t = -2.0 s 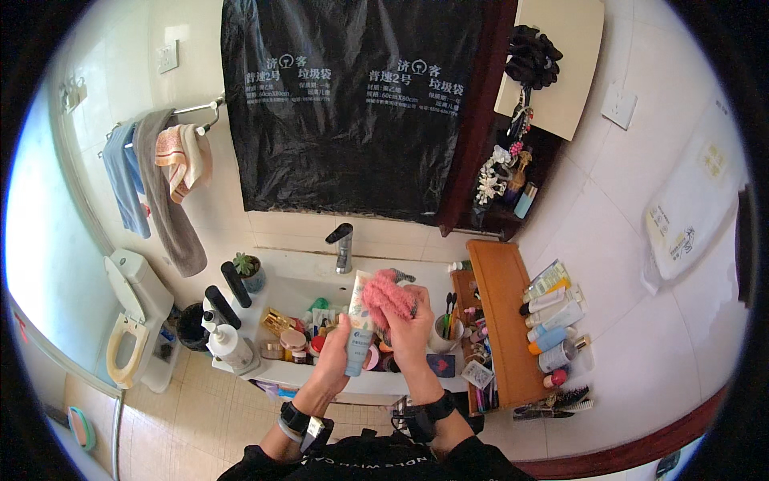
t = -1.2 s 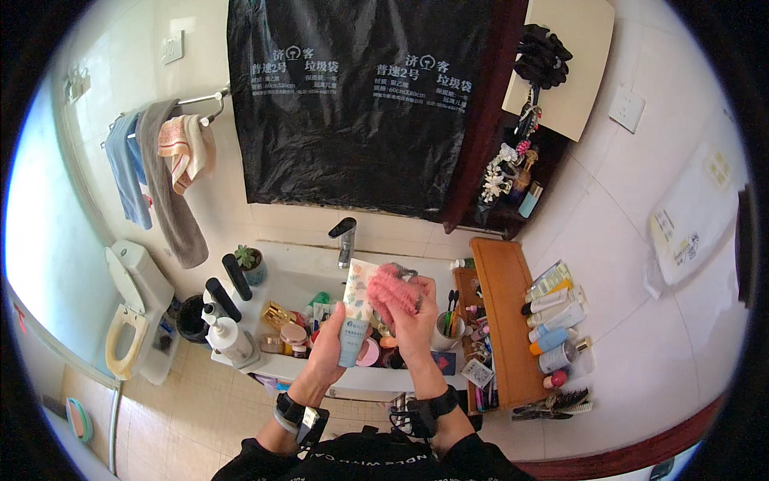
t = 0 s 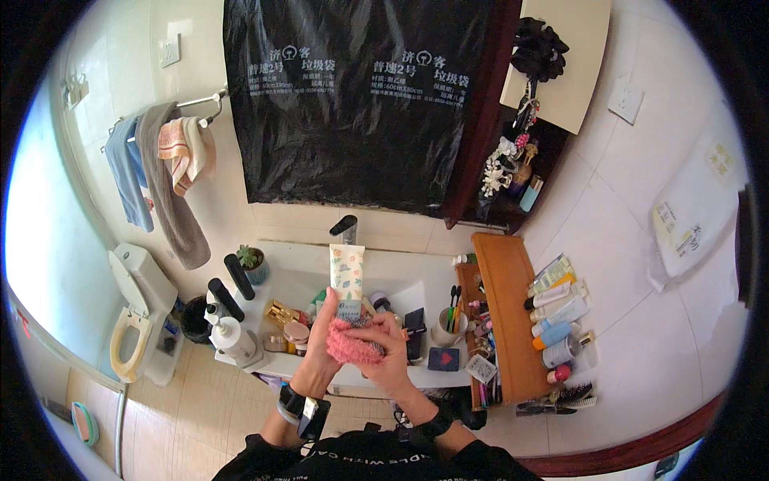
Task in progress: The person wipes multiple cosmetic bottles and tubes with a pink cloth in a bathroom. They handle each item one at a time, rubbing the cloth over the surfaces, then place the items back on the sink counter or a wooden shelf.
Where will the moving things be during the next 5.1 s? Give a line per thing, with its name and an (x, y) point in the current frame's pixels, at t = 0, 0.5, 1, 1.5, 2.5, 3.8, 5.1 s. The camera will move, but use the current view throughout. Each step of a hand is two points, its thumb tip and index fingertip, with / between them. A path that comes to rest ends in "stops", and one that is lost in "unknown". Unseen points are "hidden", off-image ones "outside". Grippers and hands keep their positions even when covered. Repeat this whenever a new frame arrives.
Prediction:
pink cloth: (352, 345) (379, 313) (396, 304) (412, 309) (384, 322) (372, 324) (391, 305)
white and blue patterned tube: (347, 289) (352, 301) (365, 314) (366, 301) (346, 274) (360, 285) (358, 342)
left hand: (328, 292)/(358, 296) (336, 299)/(358, 295) (349, 305)/(369, 300) (350, 291)/(363, 274) (333, 271)/(336, 254) (346, 292)/(375, 284) (368, 351)/(377, 336)
right hand: (345, 349)/(352, 326) (367, 307)/(372, 297) (388, 297)/(383, 284) (400, 304)/(405, 288) (366, 317)/(373, 297) (358, 320)/(371, 309) (377, 295)/(377, 290)

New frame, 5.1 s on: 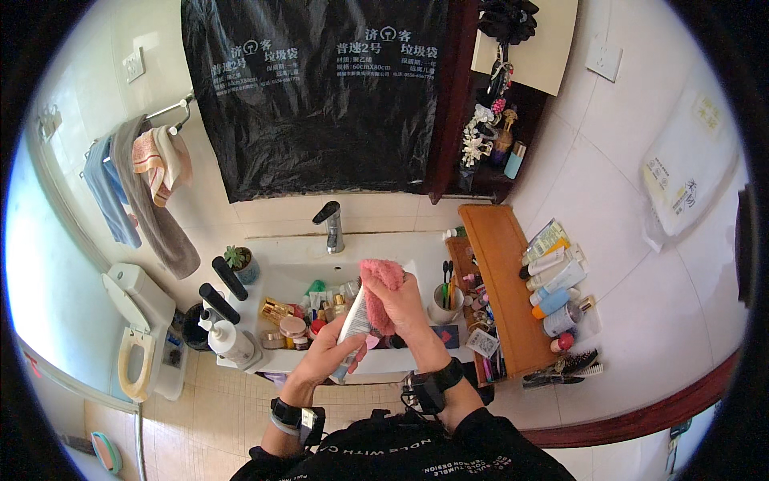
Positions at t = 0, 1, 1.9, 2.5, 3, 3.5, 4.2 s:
pink cloth: (381, 289) (392, 299) (389, 292) (370, 324) (352, 332) stops
white and blue patterned tube: (352, 331) (350, 322) (355, 312) (325, 292) (326, 281) (314, 301) (330, 308)
left hand: (363, 338)/(371, 322) (354, 326)/(364, 315) (353, 310)/(358, 294) (310, 282)/(326, 270) (312, 282)/(331, 279) (300, 281)/(321, 282) (314, 295)/(334, 297)
right hand: (365, 280)/(365, 275) (400, 272)/(392, 266) (378, 275)/(371, 270) (349, 318)/(351, 309) (338, 328)/(354, 309) (342, 339)/(346, 320) (343, 330)/(345, 315)

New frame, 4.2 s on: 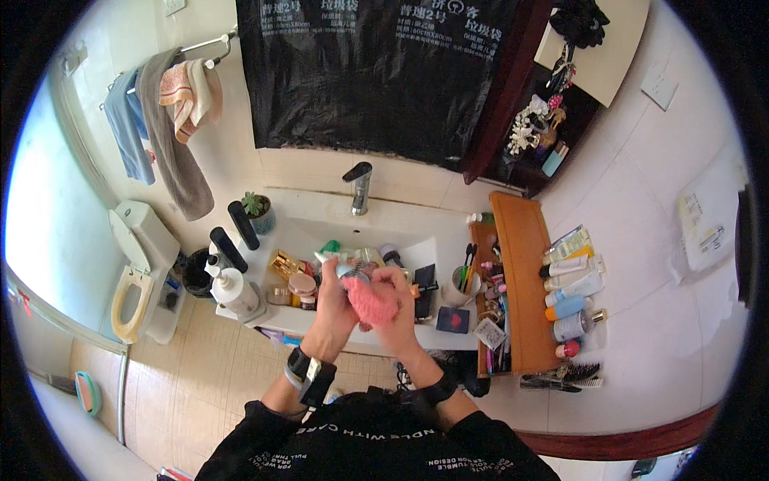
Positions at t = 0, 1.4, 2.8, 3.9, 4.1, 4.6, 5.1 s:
pink cloth: (373, 302) (382, 317) (394, 308) (499, 284) (511, 271) stops
white and blue patterned tube: (350, 271) (340, 287) (340, 275) stops
left hand: (334, 255)/(355, 260) (336, 307)/(332, 288) (352, 290)/(332, 264) (523, 220)/(524, 202) (538, 205)/(539, 186) (545, 187)/(547, 165) (548, 190)/(557, 177)
right hand: (361, 296)/(366, 281) (396, 297)/(399, 293) (409, 288)/(408, 281) (522, 262)/(511, 256) (531, 256)/(519, 249) (534, 252)/(529, 245) (535, 258)/(521, 249)

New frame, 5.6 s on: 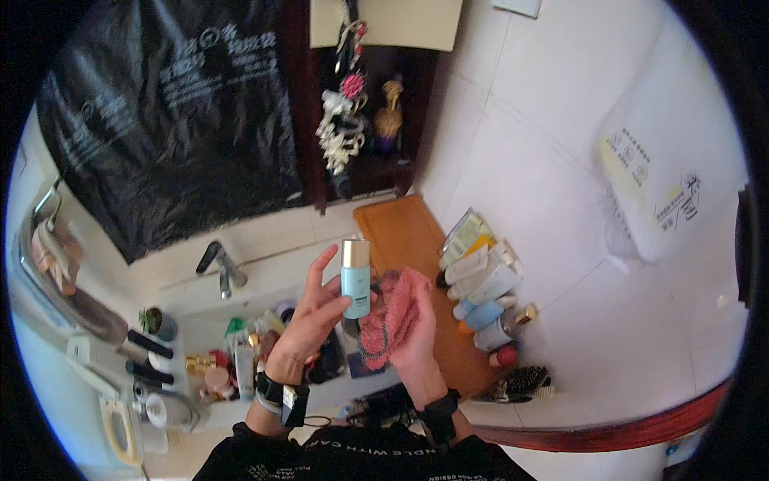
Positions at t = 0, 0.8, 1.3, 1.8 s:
pink cloth: (392, 316) (305, 350) (271, 361) (279, 344)
light blue bottle with gold cap: (356, 279) (263, 389) (224, 407) (211, 400)
left hand: (347, 298)/(343, 257) (255, 369)/(268, 360) (221, 384)/(247, 384) (211, 387)/(226, 354)
right hand: (425, 284)/(396, 278) (286, 347)/(286, 320) (250, 361)/(247, 336) (263, 336)/(266, 317)

